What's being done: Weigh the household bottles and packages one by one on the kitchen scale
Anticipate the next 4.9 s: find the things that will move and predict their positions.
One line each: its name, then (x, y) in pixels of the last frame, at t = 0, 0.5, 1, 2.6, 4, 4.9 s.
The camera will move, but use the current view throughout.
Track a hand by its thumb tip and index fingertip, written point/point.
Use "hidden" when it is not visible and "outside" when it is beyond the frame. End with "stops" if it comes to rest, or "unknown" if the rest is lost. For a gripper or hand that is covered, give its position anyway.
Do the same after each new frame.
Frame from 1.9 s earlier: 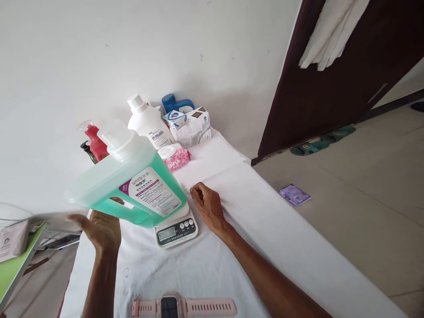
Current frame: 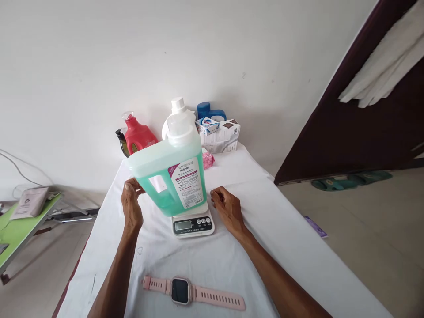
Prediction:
clear jug of green liquid: (171, 175) (179, 167) (229, 148) (215, 144) stops
red detergent jug: (139, 137) (139, 137) (139, 137) (135, 151) (175, 179) (181, 175)
left hand: (127, 183)/(142, 186) (166, 155)/(157, 170) (225, 128)/(218, 137) (136, 149)/(131, 161) (162, 181)/(151, 199) (146, 190)/(151, 205)
right hand: (212, 191)/(212, 199) (244, 178)/(228, 191) (241, 180)/(235, 177) (226, 181)/(224, 183) (225, 180)/(221, 185) (224, 179)/(221, 186)

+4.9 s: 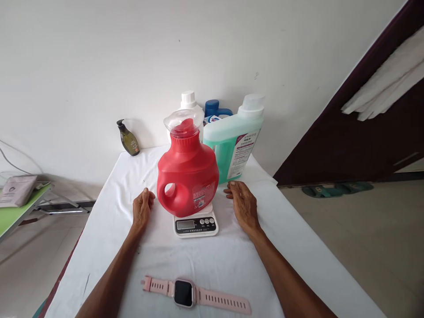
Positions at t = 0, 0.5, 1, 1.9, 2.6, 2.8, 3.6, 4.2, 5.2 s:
red detergent jug: (187, 174) (187, 174) (187, 174) (192, 172) (253, 171) (241, 169) stops
white digital kitchen scale: (195, 221) (195, 221) (195, 221) (195, 221) (195, 221) (195, 221) (195, 221) (189, 207) (175, 214)
left hand: (149, 186)/(153, 202) (159, 192)/(155, 204) (158, 191)/(154, 205) (181, 165)/(165, 187) (253, 157)/(228, 177) (243, 159)/(220, 177) (150, 175)/(153, 183) (170, 202)/(172, 194) (111, 180)/(100, 178)
right hand: (233, 180)/(227, 186) (233, 180)/(227, 187) (233, 180)/(227, 187) (295, 180)/(271, 181) (320, 179)/(278, 180) (285, 176)/(258, 183) unknown

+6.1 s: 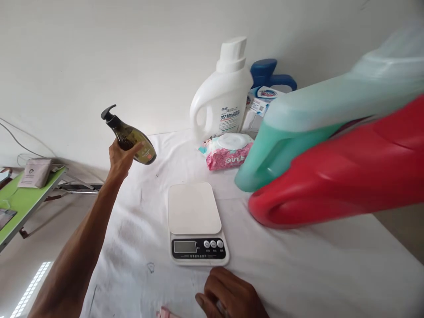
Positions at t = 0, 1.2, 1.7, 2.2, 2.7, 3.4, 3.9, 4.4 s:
dark olive pump bottle: (134, 141) (189, 190) (189, 190) (186, 189) (226, 213) (316, 253) (321, 261) (321, 261)
left hand: (143, 145)/(134, 140) (137, 204)/(158, 192) (147, 202)/(158, 202) (190, 219)/(164, 184) (262, 261)/(228, 224) outside/(319, 244) (229, 164)/(215, 139) (235, 167)/(220, 148)
right hand: (201, 289)/(213, 311) (199, 305)/outside (199, 302)/outside (197, 301)/outside (195, 301)/outside (201, 302)/(199, 295) (201, 303)/outside (203, 301)/outside

